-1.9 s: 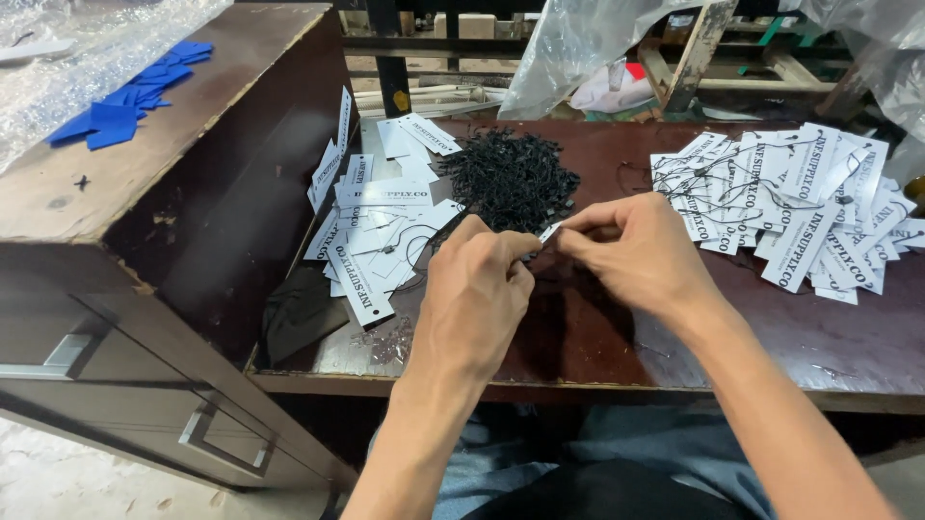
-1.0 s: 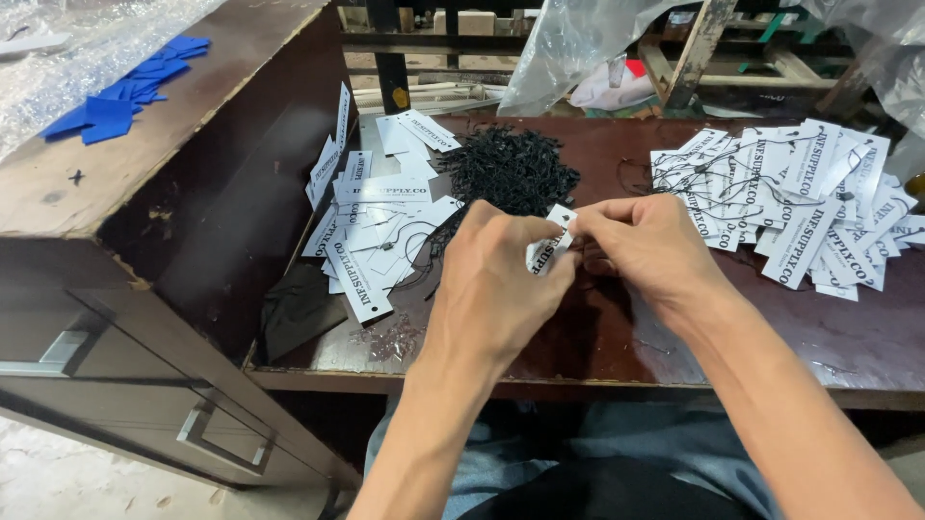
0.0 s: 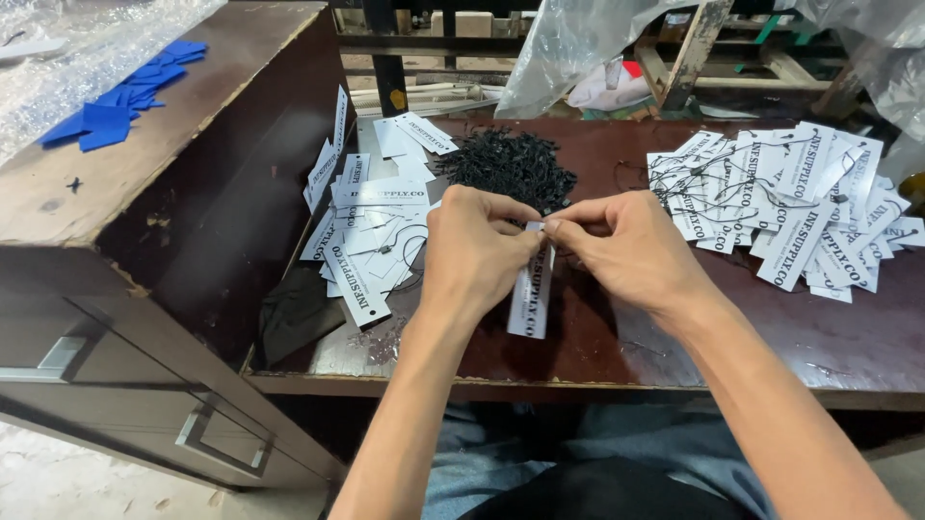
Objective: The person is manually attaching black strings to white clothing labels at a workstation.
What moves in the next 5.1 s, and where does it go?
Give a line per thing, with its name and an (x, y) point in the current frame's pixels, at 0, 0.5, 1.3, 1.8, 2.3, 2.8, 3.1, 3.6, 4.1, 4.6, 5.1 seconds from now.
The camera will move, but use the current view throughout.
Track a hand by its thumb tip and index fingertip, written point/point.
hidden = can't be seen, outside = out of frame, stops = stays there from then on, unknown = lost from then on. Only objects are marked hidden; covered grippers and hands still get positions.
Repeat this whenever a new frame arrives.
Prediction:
white clothing label: (532, 286) (577, 274) (535, 216) (494, 204) (448, 194) (520, 213) (548, 180) (762, 116) (793, 153) stops
black tag string: (545, 231) (543, 221) (532, 207) (520, 202) (507, 201) (501, 217) (533, 172) hidden hidden hidden hidden
left hand: (532, 240)/(540, 218) (544, 231)/(536, 222) (490, 194)/(487, 198) (450, 186)/(443, 192) (401, 181)/(399, 188) (477, 183)/(470, 186) (476, 183)/(470, 186) (481, 215)/(490, 224) (499, 237)/(508, 243) (520, 242)/(525, 241) (527, 242)/(528, 239)
right hand: (552, 224)/(541, 229) (545, 206)/(544, 203) (561, 188)/(564, 196) (571, 193)/(570, 200) (599, 210)/(596, 215) (555, 229)/(553, 220) (581, 219)/(580, 212) (769, 154)/(781, 161) (788, 156)/(815, 172) (560, 222)/(560, 208) (560, 227)/(561, 223)

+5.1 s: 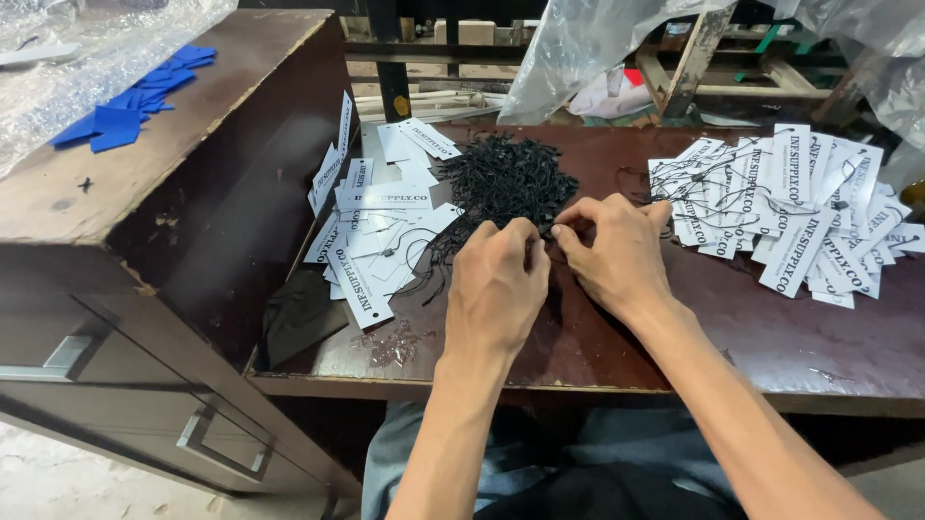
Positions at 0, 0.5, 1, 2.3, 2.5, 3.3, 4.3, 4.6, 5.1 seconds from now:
white clothing label: (358, 286) (358, 286) (358, 286) (358, 286) (358, 286) (358, 286) (358, 286) (344, 264) (340, 245)
black tag string: (549, 234) (563, 216) (558, 236) (585, 229) (597, 226) (617, 161) (593, 259) stops
left hand: (530, 246)/(531, 244) (567, 219)/(571, 214) (553, 231)/(555, 237) (587, 285)/(597, 276) (603, 296)/(615, 290) (578, 277)/(571, 263) (401, 293)/(324, 282) (371, 299)/(327, 271) (343, 267)/(337, 281)
right hand: (563, 232)/(564, 228) (564, 204)/(552, 202) (538, 251)/(570, 230) (567, 174)/(563, 189) (573, 162)/(568, 180) (596, 126)/(585, 138) (600, 206)/(591, 217) (601, 206)/(592, 217) (593, 211)/(592, 211)

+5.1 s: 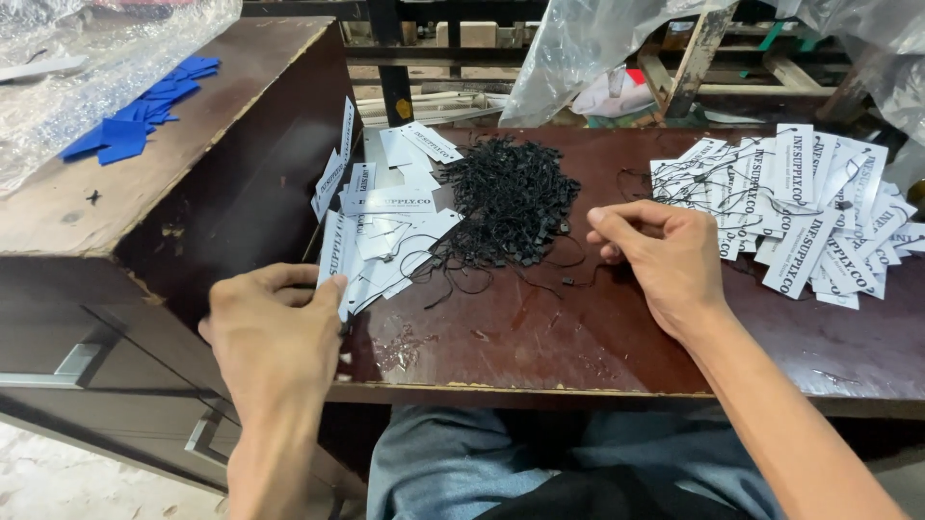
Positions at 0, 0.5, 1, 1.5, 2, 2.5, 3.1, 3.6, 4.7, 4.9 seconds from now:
white clothing label: (337, 260) (458, 187) (520, 182) (527, 189) (523, 191) (520, 199) (513, 201) (515, 194) (457, 213) (439, 219)
black tag string: (591, 263) (557, 248) (562, 266) (561, 270) (559, 270) (554, 263) (552, 248) (551, 236) (578, 213) (563, 216)
left hand: (344, 274)/(338, 288) (473, 218)/(481, 227) (527, 202)/(537, 225) (537, 210)/(540, 231) (535, 214)/(535, 243) (538, 227)/(543, 258) (537, 229)/(548, 261) (533, 227)/(544, 255) (460, 249)/(452, 247) (441, 258)/(437, 254)
right hand: (591, 215)/(590, 215) (556, 234)/(551, 228) (553, 236)/(545, 239) (546, 238)/(538, 241) (543, 236)/(535, 250) (539, 244)/(536, 259) (545, 233)/(541, 232) (544, 229)/(544, 232) (630, 187)/(631, 185) (643, 186)/(641, 186)

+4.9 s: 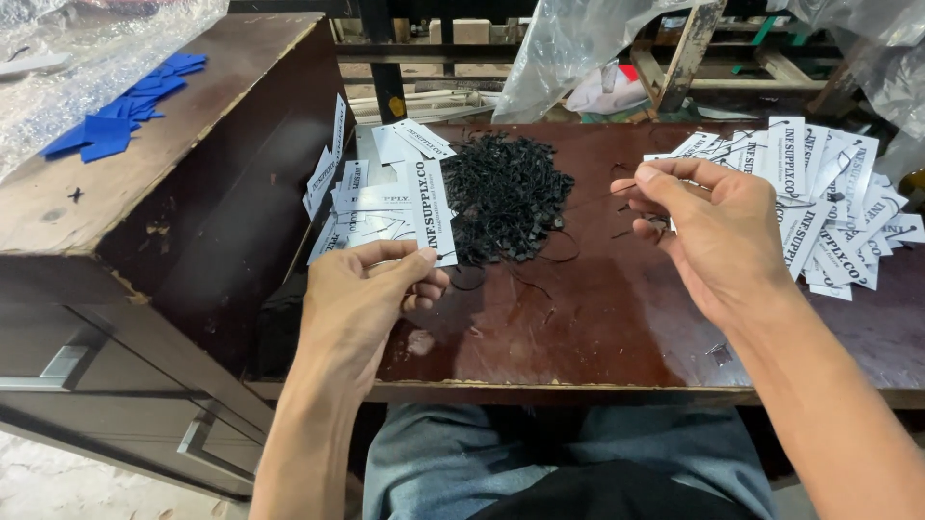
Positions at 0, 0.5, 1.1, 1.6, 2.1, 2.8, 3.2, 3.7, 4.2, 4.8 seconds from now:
white clothing label: (431, 212) (480, 228) (509, 257) (613, 177) (735, 157) (689, 178) stops
black tag string: (556, 209) (474, 284) (493, 286) (646, 227) hidden hidden hidden hidden hidden hidden
black tag string: hidden hidden hidden hidden hidden hidden (561, 244) (546, 240) (539, 248) (577, 241)
left hand: (434, 253)/(429, 250) (462, 268)/(461, 265) (471, 247)/(468, 268) (481, 231)/(477, 236) (471, 238)/(475, 247) (471, 252)/(472, 245) (510, 252)/(509, 250) (533, 233)/(539, 234) (536, 244)/(539, 239) (579, 301)/(586, 293)
right hand: (637, 178)/(635, 179) (566, 220)/(560, 214) (561, 254)/(557, 255) (656, 215)/(646, 208) (760, 196)/(748, 191) (553, 231)/(554, 219) (564, 235)/(569, 233) (539, 237)/(548, 228) (534, 258)/(546, 236) (564, 196)/(552, 207)

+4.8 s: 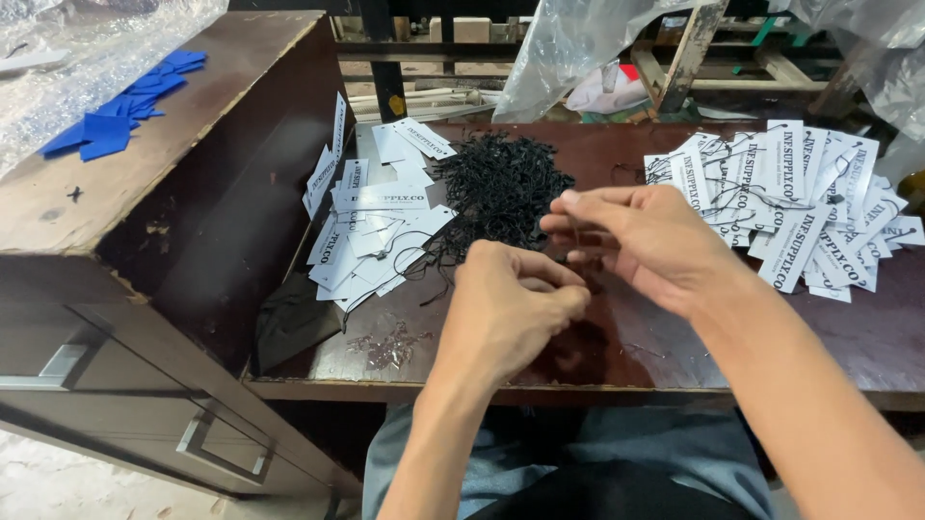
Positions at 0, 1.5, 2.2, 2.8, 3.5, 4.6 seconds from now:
white clothing label: (412, 234) (437, 210) (443, 204) (412, 207) (436, 184) (502, 254)
black tag string: (577, 243) (581, 249) (576, 252) (553, 249) (544, 251) (553, 245)
left hand: (578, 303)/(585, 295) (430, 221)/(419, 196) (442, 214)/(431, 190) (392, 219)/(394, 205) (437, 176)/(433, 175) (502, 233)/(519, 229)
right hand: (563, 197)/(552, 208) (567, 193)/(561, 194) (552, 213)/(555, 204) (540, 234)/(538, 220) (532, 237)/(528, 222) (537, 225)/(553, 196)

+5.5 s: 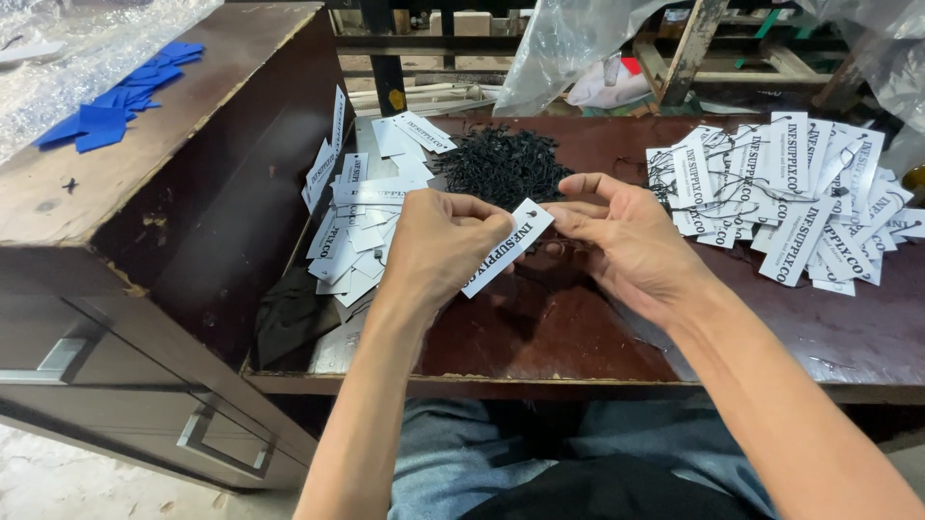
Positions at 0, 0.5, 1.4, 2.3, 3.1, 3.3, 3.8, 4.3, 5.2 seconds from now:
white clothing label: (507, 247) (506, 258) (535, 267) (499, 233) (464, 199) (461, 194) (472, 199) (500, 201) (769, 150)
black tag string: (543, 224) (530, 220) (524, 216) (513, 192) (499, 197) (499, 197) (439, 185) (465, 177) hidden
left hand: (507, 234)/(527, 232) (500, 232)/(517, 234) (513, 216)/(521, 213) (457, 205)/(463, 201) (419, 190)/(421, 184) (408, 186)/(414, 183) (418, 188)/(420, 186) (454, 181)/(460, 184) (467, 186)/(470, 193)
right hand: (548, 209)/(558, 190) (527, 225)/(533, 206) (523, 206)/(526, 206) (564, 196)/(560, 186) (578, 201)/(579, 191) (584, 214)/(583, 202) (574, 234)/(572, 213) (550, 234)/(545, 234) (766, 183)/(774, 196)

